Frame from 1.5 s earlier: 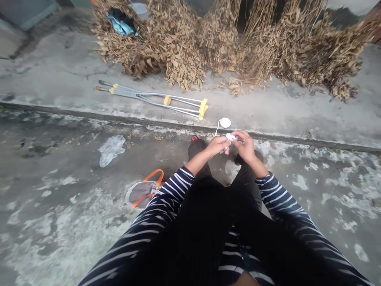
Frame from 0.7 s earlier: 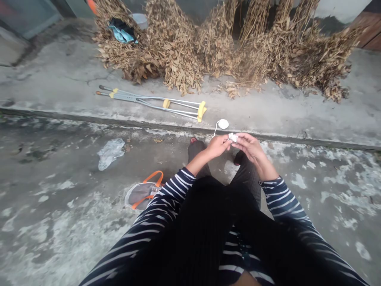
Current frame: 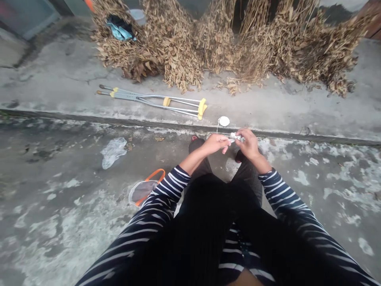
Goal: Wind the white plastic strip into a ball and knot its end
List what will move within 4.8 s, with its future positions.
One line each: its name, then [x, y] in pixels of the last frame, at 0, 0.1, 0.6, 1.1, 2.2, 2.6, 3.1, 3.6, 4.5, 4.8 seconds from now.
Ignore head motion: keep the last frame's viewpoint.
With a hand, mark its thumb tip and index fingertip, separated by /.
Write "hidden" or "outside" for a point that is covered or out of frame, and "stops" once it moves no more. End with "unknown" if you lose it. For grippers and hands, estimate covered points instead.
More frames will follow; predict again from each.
white plastic strip: [234, 137] [234, 141] [230, 145] [233, 137] [235, 136] [234, 137] [246, 130] [240, 137] [251, 127] [241, 131]
left hand: [231, 143]/[230, 148] [230, 139]/[229, 144] [234, 134]/[227, 140] [232, 140]/[233, 142] [238, 139]/[236, 140] [232, 129]/[231, 130] [228, 142]/[230, 133] [235, 131]/[236, 131] [213, 129]/[214, 122] [240, 138]/[244, 132]
right hand: [238, 140]/[236, 138] [236, 143]/[234, 141] [231, 148]/[232, 140] [233, 141]/[235, 135] [235, 141]/[236, 134] [237, 143]/[237, 134] [250, 131]/[246, 129] [244, 137]/[242, 136] [251, 132]/[252, 125] [243, 135]/[243, 128]

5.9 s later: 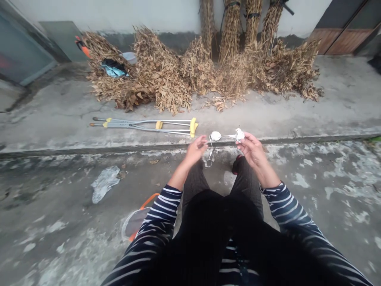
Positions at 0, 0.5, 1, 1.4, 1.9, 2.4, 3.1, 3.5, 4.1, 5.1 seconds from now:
white plastic strip: [239, 135] [230, 141] [236, 137] [231, 140] [235, 140] [229, 143] [239, 143] [233, 140] [237, 137] [247, 133]
left hand: [210, 143]/[208, 139] [229, 142]/[230, 140] [207, 136]/[207, 141] [226, 146]/[228, 135] [211, 127]/[212, 132] [199, 130]/[201, 134] [233, 151]/[228, 158] [213, 137]/[216, 142] [204, 138]/[206, 143] [202, 147]/[202, 140]
right hand: [239, 139]/[241, 134] [232, 141]/[233, 139] [238, 139]/[238, 137] [233, 143]/[235, 137] [237, 142]/[237, 137] [239, 140]/[243, 138] [236, 137]/[239, 132] [233, 142]/[237, 134] [252, 130]/[251, 133] [248, 133]/[252, 129]

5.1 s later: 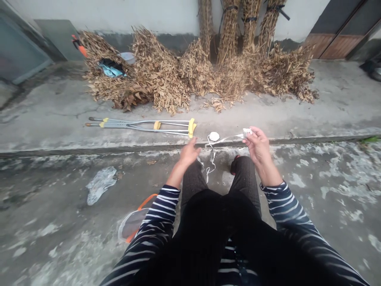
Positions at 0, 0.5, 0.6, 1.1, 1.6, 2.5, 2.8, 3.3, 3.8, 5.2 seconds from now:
white plastic strip: [245, 133] [242, 134] [244, 135] [235, 152] [225, 146] [223, 128] [221, 131] [235, 140] [236, 144] [237, 136]
left hand: [200, 147]/[200, 140] [225, 141]/[226, 148] [222, 140]/[224, 144] [218, 130]/[218, 136] [195, 113]/[198, 117] [216, 114]/[213, 122] [196, 107]/[195, 115] [196, 125]/[196, 129] [230, 141]/[236, 143] [233, 147]/[231, 151]
right hand: [246, 132]/[249, 129] [241, 133]/[243, 134] [242, 133]/[243, 134] [239, 139]/[235, 138] [237, 155]/[236, 149] [235, 144]/[237, 152] [249, 152]/[247, 158] [260, 156]/[250, 152] [237, 147]/[231, 148] [232, 145]/[233, 124]

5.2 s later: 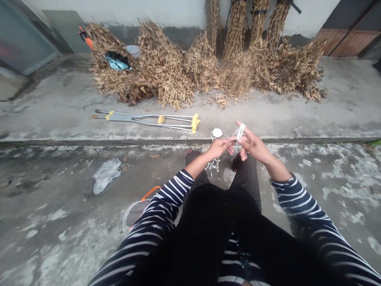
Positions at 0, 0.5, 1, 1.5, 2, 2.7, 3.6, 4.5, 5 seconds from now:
white plastic strip: [240, 132] [236, 143] [236, 145] [238, 136] [230, 160] [234, 140] [238, 136] [232, 146] [239, 133]
left hand: [236, 143]/[234, 147] [231, 147]/[225, 153] [232, 142]/[228, 150] [234, 155]/[232, 157] [230, 138]/[222, 144] [235, 158]/[231, 163] [234, 154]/[230, 158] [233, 143]/[234, 146] [230, 156]/[231, 153]
right hand: [235, 141]/[237, 120] [239, 150]/[232, 138] [236, 154]/[228, 135] [236, 143]/[234, 126] [234, 169]/[221, 155] [234, 147]/[231, 131] [235, 154]/[233, 126] [234, 161]/[224, 138] [236, 150]/[235, 123]

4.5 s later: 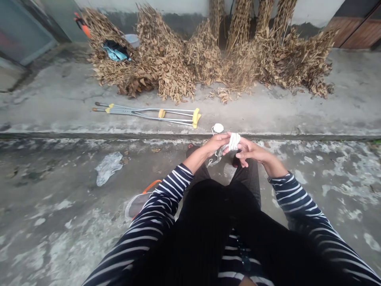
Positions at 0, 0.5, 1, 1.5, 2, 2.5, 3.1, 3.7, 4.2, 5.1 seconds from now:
white plastic strip: [235, 141] [242, 128] [232, 148] [239, 133] [232, 150] [235, 149] [235, 147] [232, 144] [232, 145] [228, 140]
left hand: [235, 138]/[236, 142] [231, 152]/[233, 149] [230, 136]/[226, 141] [235, 152]/[234, 154] [229, 142]/[224, 147] [233, 145]/[238, 142] [232, 147]/[235, 147] [233, 147]/[236, 140] [233, 146]/[232, 145] [226, 139]/[227, 140]
right hand: [236, 157]/[226, 133] [238, 146]/[238, 118] [237, 162]/[228, 150] [237, 154]/[232, 125] [234, 164]/[224, 150] [237, 157]/[232, 157] [237, 149]/[234, 152] [234, 147]/[230, 147] [234, 146]/[232, 146] [232, 140]/[231, 140]

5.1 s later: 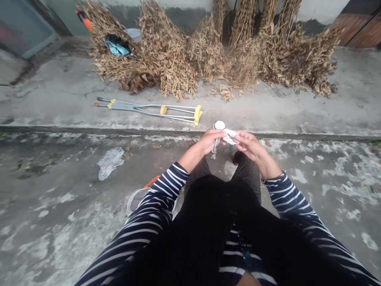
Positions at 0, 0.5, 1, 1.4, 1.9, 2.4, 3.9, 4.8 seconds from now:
white plastic strip: [230, 136] [232, 137] [232, 141] [233, 138] [232, 142] [239, 133] [238, 136] [237, 129]
left hand: [228, 135]/[229, 136] [229, 138]/[230, 136] [229, 143]/[230, 141] [231, 130]/[228, 135] [231, 139]/[227, 144] [235, 145]/[232, 151] [237, 147]/[231, 153] [240, 136]/[240, 129]
right hand: [234, 136]/[233, 136] [233, 137]/[235, 135] [237, 139]/[238, 136] [238, 137]/[238, 134] [234, 143]/[234, 142] [242, 132]/[242, 132] [240, 134]/[242, 134] [238, 129]/[237, 127]

